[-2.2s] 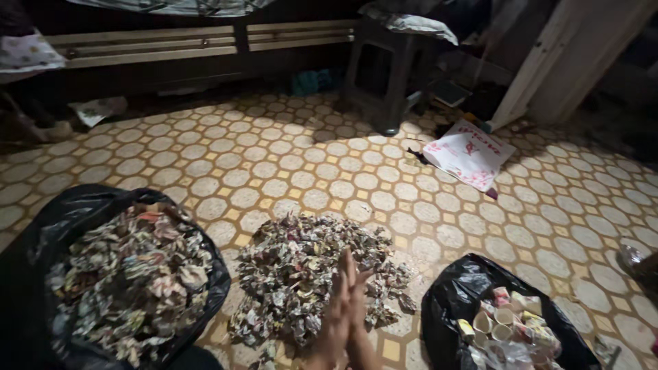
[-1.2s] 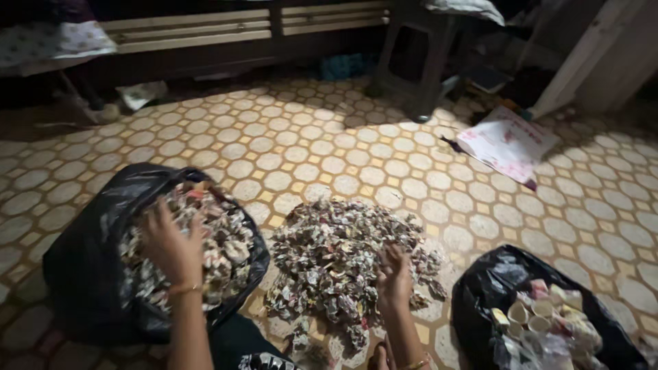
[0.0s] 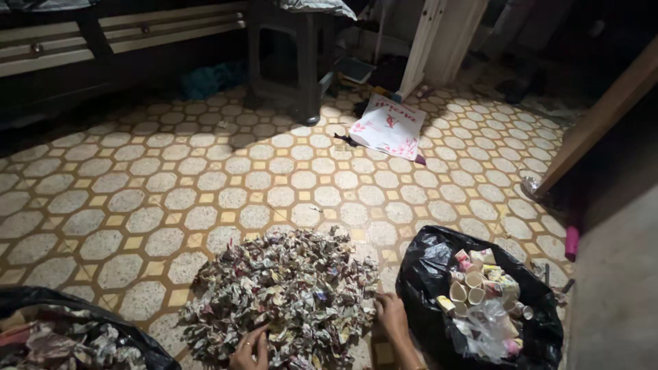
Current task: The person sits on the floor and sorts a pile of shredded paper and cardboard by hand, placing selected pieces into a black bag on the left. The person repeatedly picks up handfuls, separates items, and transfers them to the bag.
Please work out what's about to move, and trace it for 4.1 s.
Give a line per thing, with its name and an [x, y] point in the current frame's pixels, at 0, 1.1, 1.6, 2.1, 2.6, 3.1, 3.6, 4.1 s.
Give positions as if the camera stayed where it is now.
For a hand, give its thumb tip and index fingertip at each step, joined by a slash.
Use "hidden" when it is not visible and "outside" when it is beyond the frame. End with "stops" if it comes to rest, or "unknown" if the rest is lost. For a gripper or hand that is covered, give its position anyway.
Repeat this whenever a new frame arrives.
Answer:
small newspaper scrap: hidden [289, 345] [290, 353] [291, 360] [293, 368] [286, 351] [283, 356] [279, 356]
left hand: [265, 333]/[266, 324] [255, 360]/[263, 349] outside/[273, 351] outside/[224, 341] outside/[300, 348] [285, 365]/[290, 351] [283, 361]/[287, 347] [283, 352]/[287, 339]
right hand: [374, 298]/[375, 294] [308, 337]/[305, 332] outside/[278, 353] outside [309, 321]/[320, 298] [349, 301]/[356, 289] [371, 313]/[382, 292] [385, 259]/[390, 249]

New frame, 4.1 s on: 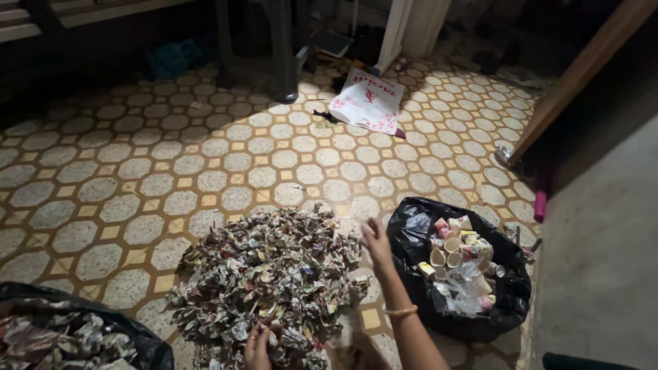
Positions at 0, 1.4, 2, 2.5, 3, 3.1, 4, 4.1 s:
small newspaper scrap: [263, 324] [252, 310] hidden hidden hidden hidden hidden hidden
brownish paper scrap: hidden [347, 242] [340, 260] [301, 271] [292, 278] [293, 274] [306, 281] [305, 281]
left hand: [267, 320]/[270, 309] [260, 310]/[263, 294] [271, 308]/[276, 300] [293, 282]/[283, 276] [288, 287]/[284, 282] [285, 285]/[284, 282] [295, 294]/[302, 285] [292, 293]/[300, 282]
right hand: [362, 228]/[368, 219] [344, 258]/[348, 236] [340, 261]/[337, 260] [319, 273]/[315, 270] [302, 276]/[299, 277] [303, 275]/[302, 279] [319, 263]/[317, 267] [318, 263]/[315, 266]

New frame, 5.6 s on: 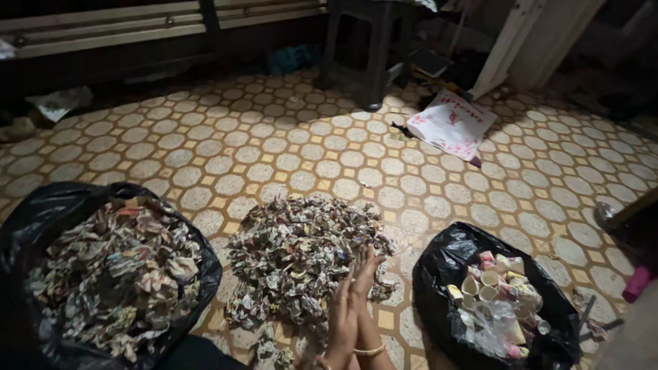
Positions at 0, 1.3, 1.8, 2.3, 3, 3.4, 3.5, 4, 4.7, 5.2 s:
brownish paper scrap: hidden hidden [295, 252] [143, 266] hidden hidden hidden hidden hidden hidden
crumpled greenish newspaper wad: [267, 345] [267, 345] [267, 345] [267, 345] [274, 337] [283, 283] [288, 277] hidden hidden hidden
left hand: [349, 287]/[351, 273] [292, 262]/[283, 258] [292, 259]/[287, 261] [175, 254]/[144, 260] [285, 348]/[282, 322] [291, 301]/[283, 276] [289, 296]/[277, 275] [304, 322]/[296, 316] [364, 268]/[359, 248] [330, 219]/[329, 215]
right hand: [381, 258]/[366, 246] [386, 246]/[377, 238] [381, 245]/[372, 240] [380, 245]/[370, 240] [372, 244]/[365, 239] [374, 245]/[365, 241] [375, 244]/[366, 240] [376, 244]/[367, 241] [380, 244]/[352, 232] [355, 246]/[323, 239]

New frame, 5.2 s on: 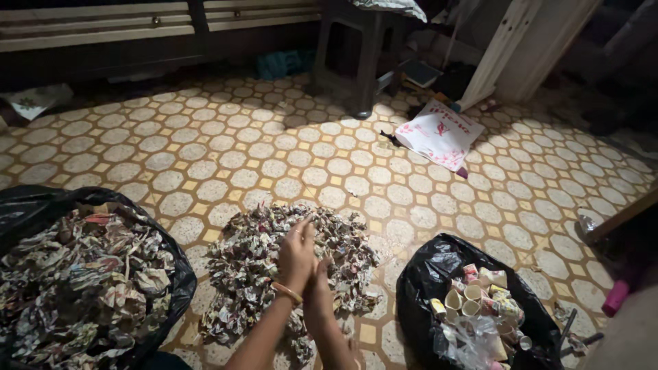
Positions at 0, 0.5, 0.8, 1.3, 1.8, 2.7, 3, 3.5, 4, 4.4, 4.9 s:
thin twisted paper strip: [342, 251] [347, 260] [345, 255] hidden hidden hidden hidden hidden [314, 303] hidden hidden
left hand: [309, 229]/[309, 224] [343, 265]/[351, 257] [350, 276]/[352, 251] [324, 228]/[305, 206] [374, 291]/[351, 251] [342, 224]/[315, 203] [337, 233]/[312, 211] [357, 265]/[329, 237] [316, 305]/[327, 290] [121, 260]/[86, 239] [247, 239]/[234, 230]
right hand: [332, 259]/[300, 251] [375, 252]/[344, 241] [374, 251]/[342, 233] [343, 259]/[311, 252] [364, 254]/[343, 244] [349, 268]/[309, 252] [344, 266]/[304, 264] [358, 259]/[323, 247] [372, 269]/[341, 252] [355, 263]/[330, 253] [352, 259]/[337, 254]

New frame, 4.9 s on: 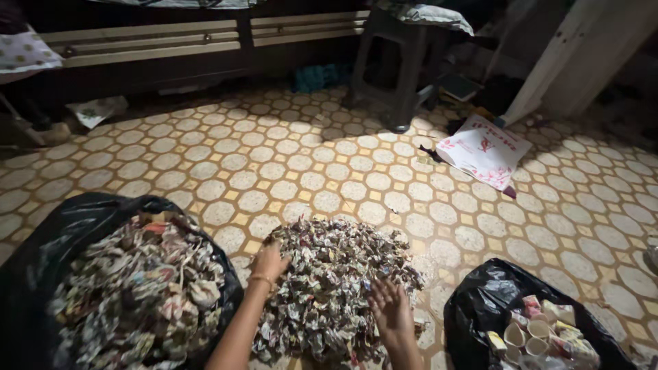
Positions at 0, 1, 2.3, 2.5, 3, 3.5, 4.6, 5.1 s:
large red-printed newspaper piece: hidden hidden [350, 307] [346, 303] [332, 292] [325, 291] hidden [371, 338]
left hand: [292, 257]/[278, 247] [330, 272]/[326, 262] [339, 284]/[337, 285] [343, 282]/[337, 286] [294, 270]/[298, 266] [291, 271]/[303, 287] [384, 281]/[363, 257] [367, 350]/[372, 326]
right hand: [404, 286]/[385, 278] [374, 283]/[367, 278] [370, 286]/[365, 283] [356, 298]/[359, 275] [370, 294]/[367, 289] [355, 290]/[343, 283] [395, 299]/[364, 280] [427, 293]/[393, 269]

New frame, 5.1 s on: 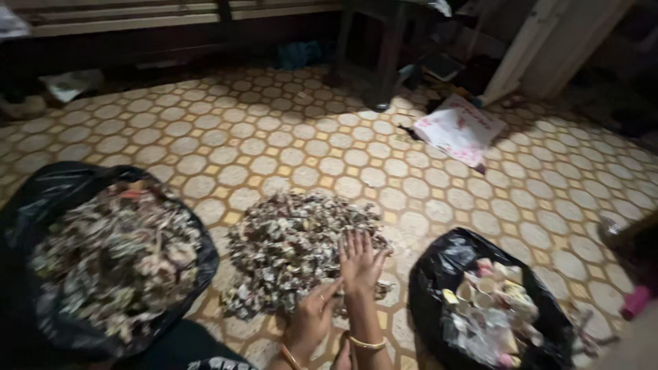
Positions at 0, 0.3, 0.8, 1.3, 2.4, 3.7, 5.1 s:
large red-printed newspaper piece: [335, 287] [190, 220] hidden hidden hidden hidden hidden
small gray and red paper scrap: hidden hidden hidden hidden [288, 263] [282, 276] hidden
left hand: [331, 297]/[337, 276] [205, 226]/[209, 219] [246, 242]/[242, 239] [257, 249]/[258, 242] [286, 271]/[288, 259] [276, 265]/[280, 266] [280, 275]/[289, 263]
right hand: [390, 251]/[362, 232] [378, 248]/[352, 236] [380, 244]/[363, 237] [315, 240]/[323, 233] [298, 262]/[297, 255] [291, 273]/[290, 276] [300, 257]/[295, 260]

